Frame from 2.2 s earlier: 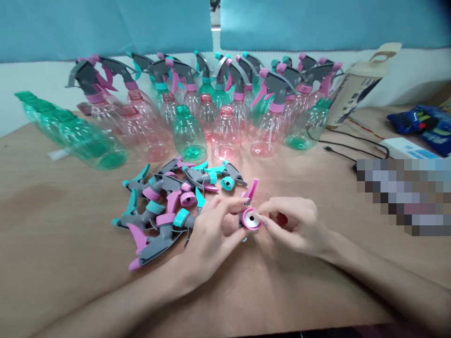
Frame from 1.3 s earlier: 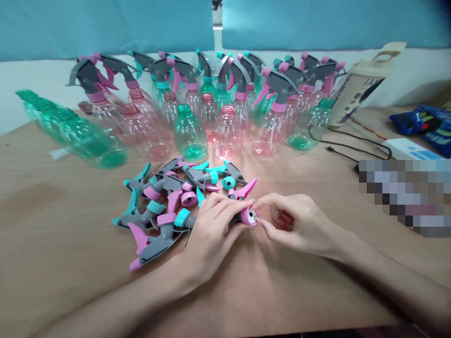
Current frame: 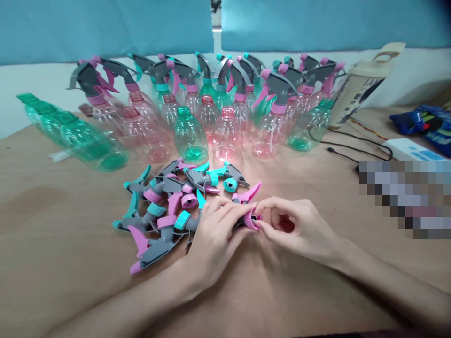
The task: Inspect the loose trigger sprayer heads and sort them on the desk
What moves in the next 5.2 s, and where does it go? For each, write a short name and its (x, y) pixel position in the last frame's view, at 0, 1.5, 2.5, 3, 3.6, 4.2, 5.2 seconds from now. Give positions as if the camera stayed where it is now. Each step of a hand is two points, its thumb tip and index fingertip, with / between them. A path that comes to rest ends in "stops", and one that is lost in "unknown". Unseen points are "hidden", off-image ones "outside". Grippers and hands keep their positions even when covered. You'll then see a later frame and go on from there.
pink and grey trigger sprayer head: (247, 217) (223, 178) (214, 168) stops
pink and grey trigger sprayer head: (159, 246) (159, 246) (159, 246) (159, 246) (159, 246) (169, 246) (173, 278)
left hand: (250, 225)/(256, 207) (146, 284)/(155, 277) (176, 208)/(166, 175) (172, 216)/(167, 183) (165, 205)/(155, 180) (181, 258)/(167, 227) (187, 292)/(175, 244)
right hand: (259, 226)/(255, 220) (212, 202)/(212, 170) (184, 227)/(184, 176) (186, 223)/(192, 175) (191, 213)/(190, 178) (192, 274)/(182, 232) (206, 246)/(193, 232)

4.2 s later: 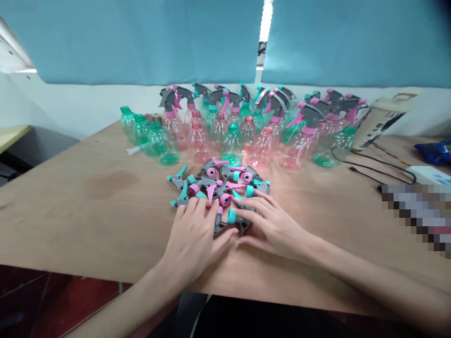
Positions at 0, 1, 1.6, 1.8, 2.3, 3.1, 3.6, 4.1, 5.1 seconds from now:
pink and grey trigger sprayer head: (218, 222) (240, 239) (336, 193) (330, 199) (310, 193) (299, 200) (290, 197) (288, 194) (294, 196)
left hand: (231, 229)/(219, 206) (251, 240)/(234, 214) (332, 202)/(343, 191) (321, 208)/(335, 200) (294, 222)/(291, 194) (303, 215)/(304, 199) (289, 205)/(293, 196) (286, 203)/(292, 196) (291, 205)/(301, 194)
right hand: (241, 241)/(232, 210) (251, 223)/(241, 211) (337, 176)/(314, 190) (327, 176)/(304, 191) (299, 183)/(285, 190) (305, 180)/(284, 193) (307, 195)/(304, 193) (295, 210)/(289, 196) (295, 212)/(295, 195)

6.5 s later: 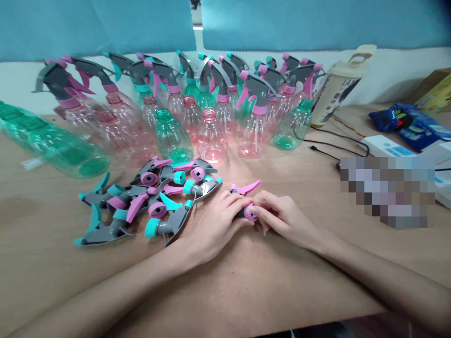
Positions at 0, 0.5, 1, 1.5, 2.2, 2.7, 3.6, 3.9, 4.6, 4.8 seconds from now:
pink and grey trigger sprayer head: (247, 209) (242, 202) (245, 205) (247, 205) (247, 204) (246, 204) (243, 206) (245, 205) stops
left hand: (254, 220)/(256, 213) (246, 212)/(253, 200) (246, 214)/(255, 202) (248, 215)/(257, 199) (248, 215)/(255, 201) (248, 215)/(254, 201) (250, 218)/(257, 204) (248, 217)/(256, 202) (252, 215)/(258, 207) (252, 214)/(256, 207)
right hand: (251, 211)/(255, 218) (257, 198)/(261, 197) (254, 210)/(254, 207) (261, 195)/(258, 194) (261, 205)/(257, 188) (260, 209)/(253, 187) (260, 211)/(251, 188) (258, 213)/(250, 191) (257, 212)/(253, 190) (258, 209)/(256, 184)

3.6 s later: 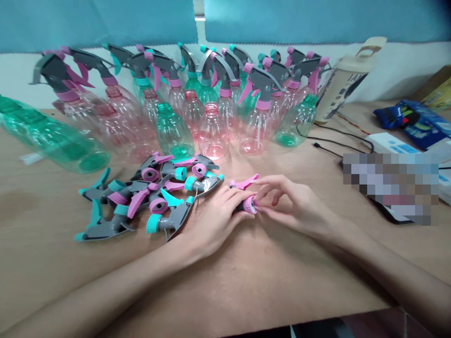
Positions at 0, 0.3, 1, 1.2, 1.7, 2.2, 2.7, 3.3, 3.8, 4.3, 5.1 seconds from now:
pink and grey trigger sprayer head: (246, 203) (246, 203) (246, 203) (246, 200) (246, 203) (248, 203) (247, 204) (247, 205) (261, 180) (297, 169) (302, 171)
left hand: (252, 215)/(258, 201) (250, 214)/(258, 199) (253, 212)/(260, 204) (254, 211)/(258, 204) (251, 213)/(260, 198) (253, 213)/(263, 197) (249, 212)/(260, 197) (254, 217)/(254, 202) (246, 214)/(250, 194) (239, 218)/(247, 210) (118, 254)/(129, 242)
right hand: (262, 208)/(254, 184) (260, 210)/(253, 187) (259, 209)/(255, 186) (260, 206)/(258, 181) (260, 210)/(254, 186) (258, 206)/(258, 193) (260, 213)/(257, 195) (248, 226)/(251, 197) (268, 190)/(263, 174) (302, 181)/(294, 168) (185, 225)/(189, 223)

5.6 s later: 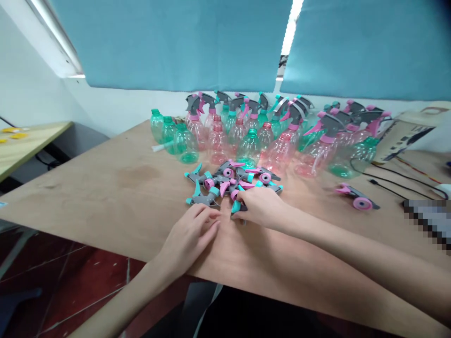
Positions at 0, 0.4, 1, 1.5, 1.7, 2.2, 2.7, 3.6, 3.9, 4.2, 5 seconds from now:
teal and grey trigger sprayer head: (239, 207) (255, 211) (288, 207) (290, 198) (292, 201) (295, 202) (297, 206) (301, 210) (302, 212) (305, 214) (300, 210)
left hand: (217, 223)/(222, 219) (242, 228)/(244, 215) (290, 214)/(301, 198) (291, 204)/(302, 187) (291, 205)/(303, 187) (296, 206)/(306, 192) (296, 209)/(308, 198) (308, 217)/(310, 208) (308, 219)/(309, 211) (308, 219)/(311, 212) (302, 216)/(310, 206)
right hand: (237, 213)/(243, 209) (256, 224)/(256, 217) (308, 229)/(295, 202) (313, 201)/(308, 195) (309, 210)/(298, 201) (305, 219)/(297, 200) (306, 214)/(303, 205) (314, 216)/(304, 212) (316, 214)/(306, 213) (319, 214)/(308, 216) (325, 208)/(318, 210)

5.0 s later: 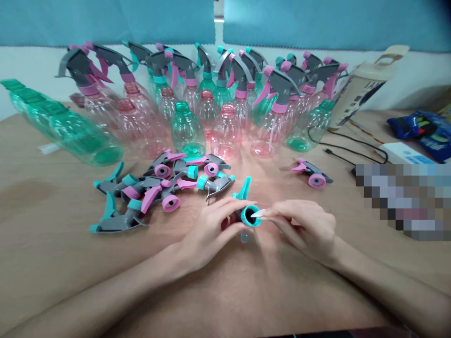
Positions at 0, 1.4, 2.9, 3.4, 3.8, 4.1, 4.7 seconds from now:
left hand: (249, 224)/(257, 210) (243, 219)/(251, 202) (251, 229)/(258, 209) (252, 229)/(258, 208) (252, 231)/(261, 210) (252, 231)/(259, 210) (254, 230)/(264, 216)
right hand: (270, 217)/(260, 223) (272, 195)/(267, 204) (269, 223)/(273, 214) (270, 227)/(267, 215) (268, 227)/(261, 211) (267, 228)/(261, 215) (261, 226)/(257, 208)

